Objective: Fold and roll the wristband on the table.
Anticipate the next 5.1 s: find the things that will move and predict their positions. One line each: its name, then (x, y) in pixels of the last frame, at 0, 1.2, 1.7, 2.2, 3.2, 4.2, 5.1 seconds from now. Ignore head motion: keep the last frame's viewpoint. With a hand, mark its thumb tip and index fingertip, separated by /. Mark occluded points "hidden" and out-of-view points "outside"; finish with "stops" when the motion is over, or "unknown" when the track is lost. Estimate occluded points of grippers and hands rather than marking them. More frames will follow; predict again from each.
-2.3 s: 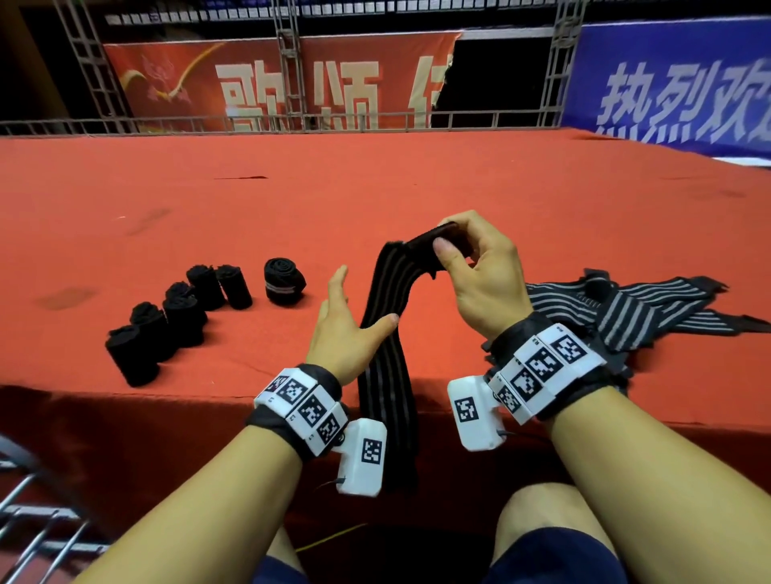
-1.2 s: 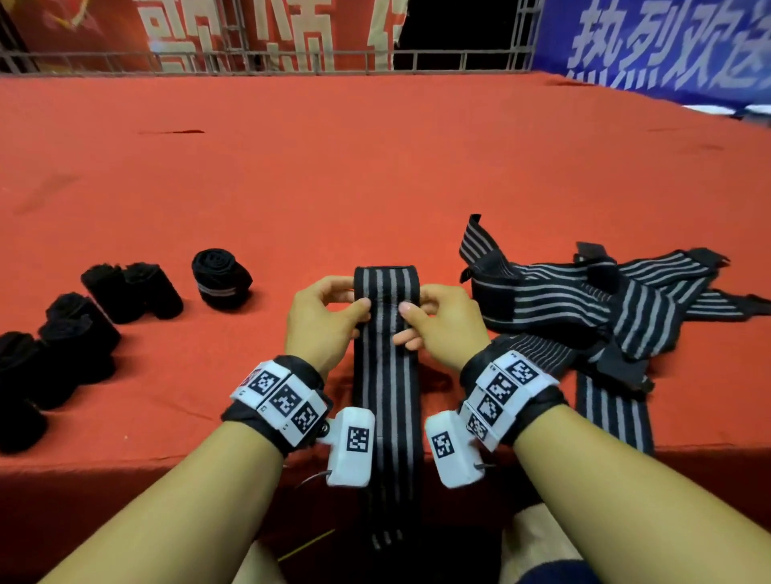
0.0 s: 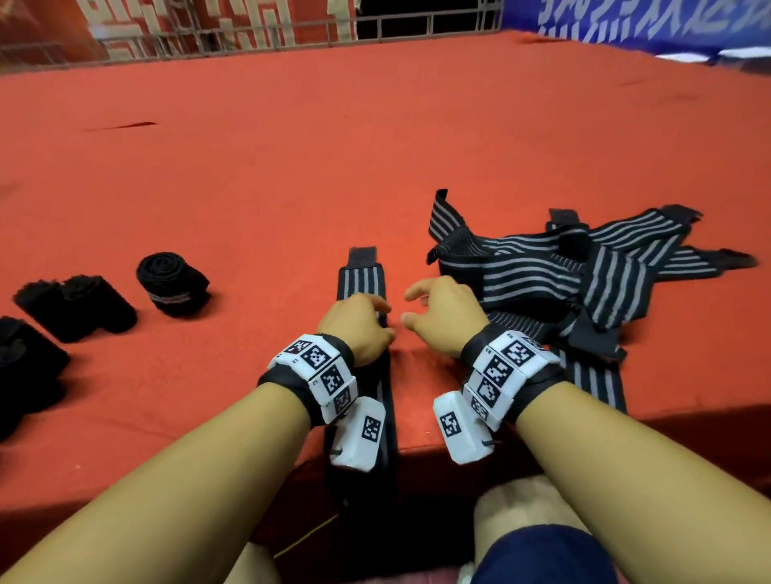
black wrist wrap with grey stripes: (367, 367) (376, 400) stops
black wrist wrap with grey stripes: (518, 277) (480, 263) (486, 261) (501, 284) (475, 279) (397, 295) (354, 270)
dark wrist wrap with thin stripes: (525, 325) hidden hidden (519, 337) (560, 304) (546, 303) (546, 303)
left hand: (392, 329)/(389, 307) (552, 310)/(541, 274) (557, 307)/(557, 290) (515, 293)/(538, 279) (468, 278)/(466, 273) (360, 228)/(354, 230) (313, 211)/(319, 200)
right hand: (404, 314)/(407, 296) (583, 338)/(560, 281) (565, 323)/(572, 271) (543, 312)/(541, 283) (609, 270)/(604, 298) (410, 342)/(421, 309) (383, 328)/(384, 278)

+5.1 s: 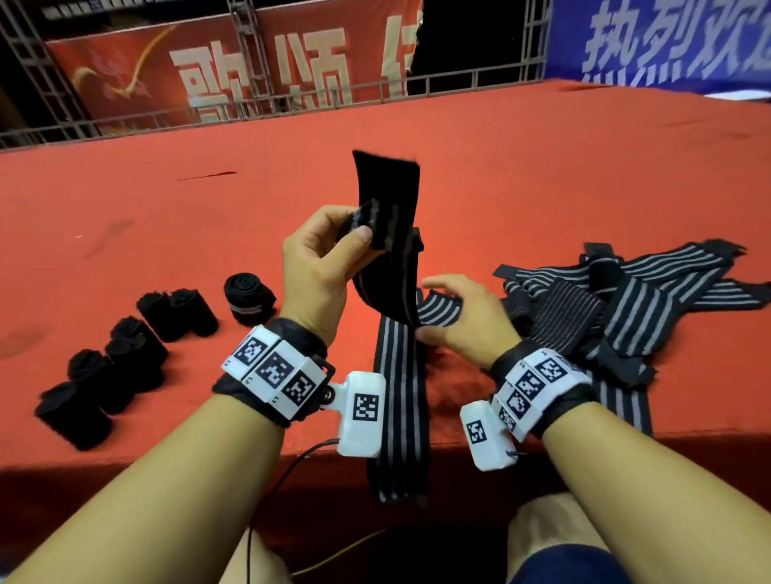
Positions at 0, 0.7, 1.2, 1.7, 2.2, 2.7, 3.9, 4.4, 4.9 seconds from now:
black wrist wrap with grey stripes: (395, 283) (369, 302) (385, 347) (392, 354) (387, 377) (379, 370) (363, 364) (352, 376) (374, 356)
left hand: (366, 232)/(371, 224) (331, 181)/(339, 174) (343, 196)/(349, 199) (364, 264)/(375, 262) (371, 279)/(373, 310) (367, 276)/(378, 305) (338, 285)/(349, 274) (326, 265)/(335, 263) (348, 250)/(353, 243)
right hand: (417, 333)/(419, 292) (356, 268)/(358, 263) (371, 286)/(360, 279) (392, 282)/(398, 258) (397, 282)/(416, 321) (366, 287)/(391, 302) (379, 272)/(378, 282) (370, 279)/(362, 284) (403, 200)/(391, 203)

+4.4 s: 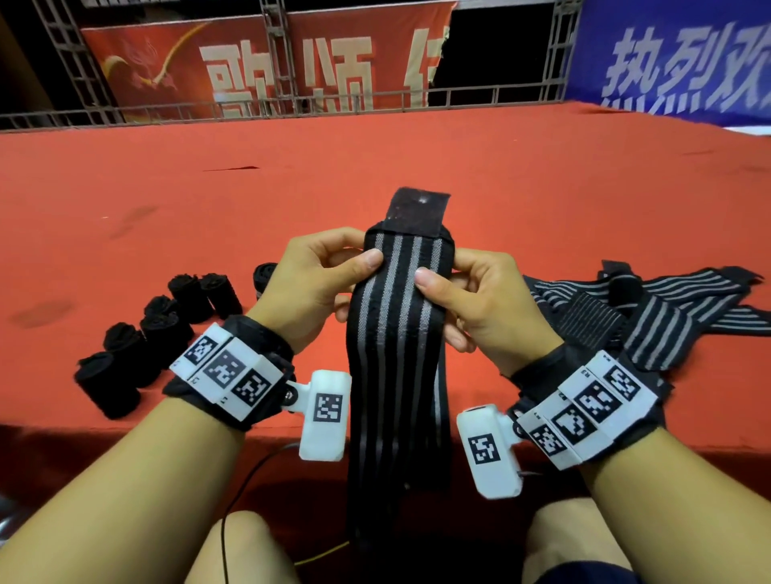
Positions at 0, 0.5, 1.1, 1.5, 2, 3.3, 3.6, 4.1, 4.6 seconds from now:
black wrist wrap with grey stripes: (395, 361) (416, 344) (421, 329) (422, 363) (423, 385) (426, 382) (421, 355) (410, 341) (415, 343)
left hand: (379, 255)/(385, 255) (400, 243)/(403, 237) (395, 231)/(393, 195) (409, 269)/(395, 245) (403, 336)/(394, 321) (414, 399)/(406, 374) (412, 376)/(403, 358) (400, 369)/(384, 355) (415, 382)/(415, 376)
right hand: (419, 271)/(411, 275) (455, 200)/(443, 202) (421, 286)/(418, 250) (422, 314)/(436, 296) (425, 353)/(441, 358) (435, 358)/(433, 360) (432, 375)/(427, 366) (438, 408)/(431, 369) (429, 375)/(428, 367)

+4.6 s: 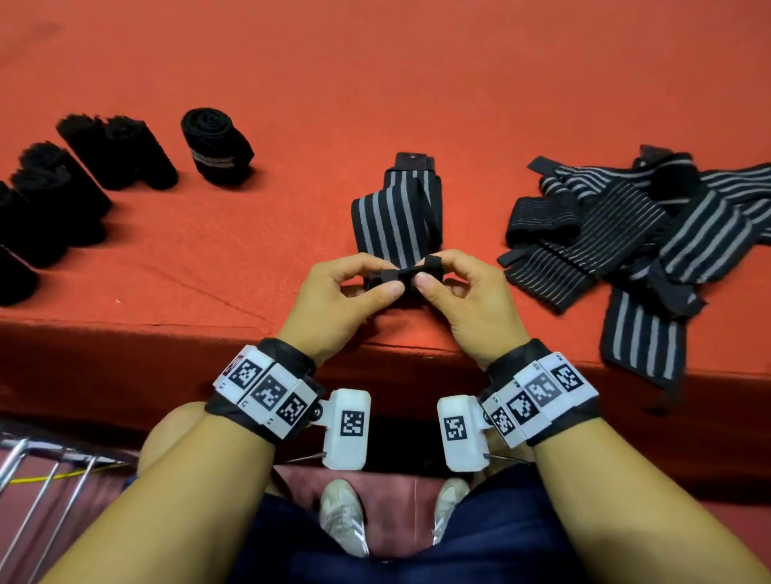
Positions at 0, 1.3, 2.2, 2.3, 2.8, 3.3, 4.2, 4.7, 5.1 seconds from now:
black wrist wrap with grey stripes: (401, 235) (399, 250) (403, 260) (403, 263) (405, 272) (404, 274) (410, 276) (412, 284) (419, 285)
left hand: (397, 285)/(398, 278) (392, 296)/(393, 285) (400, 294)/(397, 269) (395, 296)/(393, 270) (386, 274)/(393, 276) (400, 303)/(394, 271) (405, 283)/(402, 274) (398, 329)/(409, 291) (388, 297)/(400, 289)
right hand: (416, 277)/(416, 267) (404, 284)/(403, 281) (401, 287)/(404, 286) (404, 281)/(408, 293) (401, 313)/(409, 261) (407, 292)/(414, 280) (420, 273)/(417, 284) (430, 261)/(456, 307) (443, 255)/(466, 303)

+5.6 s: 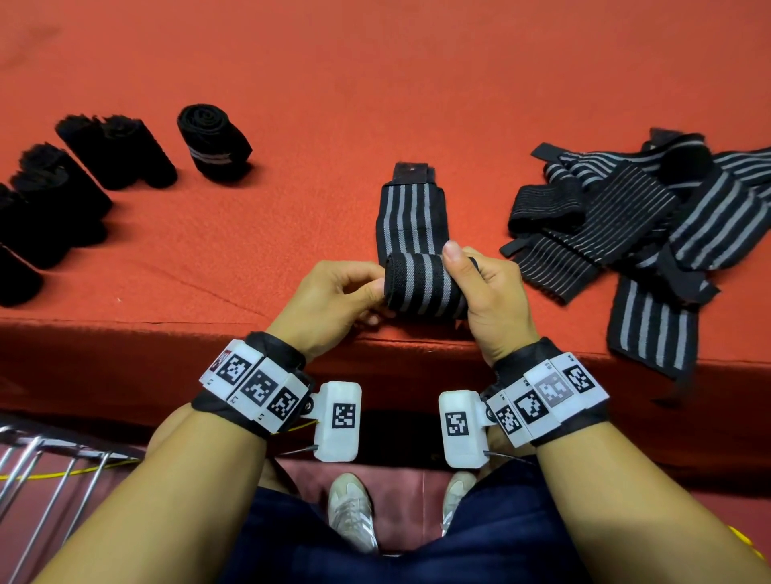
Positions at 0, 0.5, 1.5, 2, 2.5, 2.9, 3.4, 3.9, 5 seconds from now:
black wrist wrap with grey stripes: (422, 279) (429, 276) (422, 283) (418, 285) (420, 263) (412, 267) (410, 273) (408, 274) (399, 287)
left hand: (388, 283)/(399, 295) (390, 300)/(404, 295) (391, 299)/(419, 269) (414, 308)/(410, 274) (410, 291)/(411, 249) (407, 271)/(405, 255) (406, 289)/(404, 256) (370, 226)/(367, 242) (385, 243)/(393, 191)
right hand: (445, 240)/(452, 295) (456, 231)/(449, 282) (448, 244)/(443, 290) (434, 244)/(439, 290) (415, 273)/(425, 255) (415, 279)/(424, 243) (415, 264)/(417, 248) (410, 274)/(418, 254) (401, 292)/(411, 272)

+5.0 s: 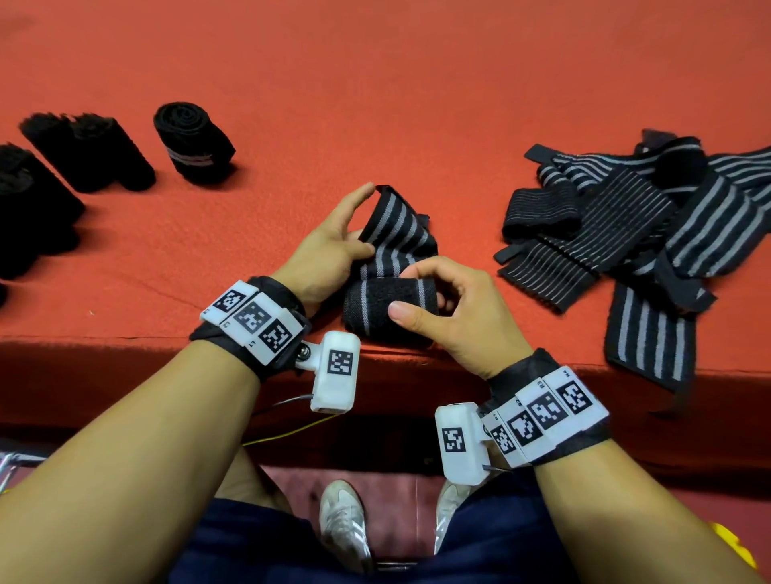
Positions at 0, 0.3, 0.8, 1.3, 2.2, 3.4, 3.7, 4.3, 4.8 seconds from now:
black wrist wrap with grey stripes: (390, 299) (393, 296) (392, 294) (391, 294) (391, 295) (391, 294) (389, 295) (393, 289) (396, 282)
left hand: (375, 251)/(383, 196) (414, 231)/(410, 247) (400, 214)/(406, 212) (377, 251)/(357, 214) (370, 224)/(376, 218) (411, 242)/(412, 196) (405, 232)/(394, 218) (386, 311)/(385, 266) (400, 298)/(391, 249)
right hand: (392, 306)/(402, 284) (393, 301)/(403, 282) (391, 300)/(403, 283) (394, 290)/(406, 280) (392, 297)/(406, 283) (390, 293)/(406, 282) (392, 296)/(407, 280) (403, 266)/(412, 272) (403, 268)/(405, 258)

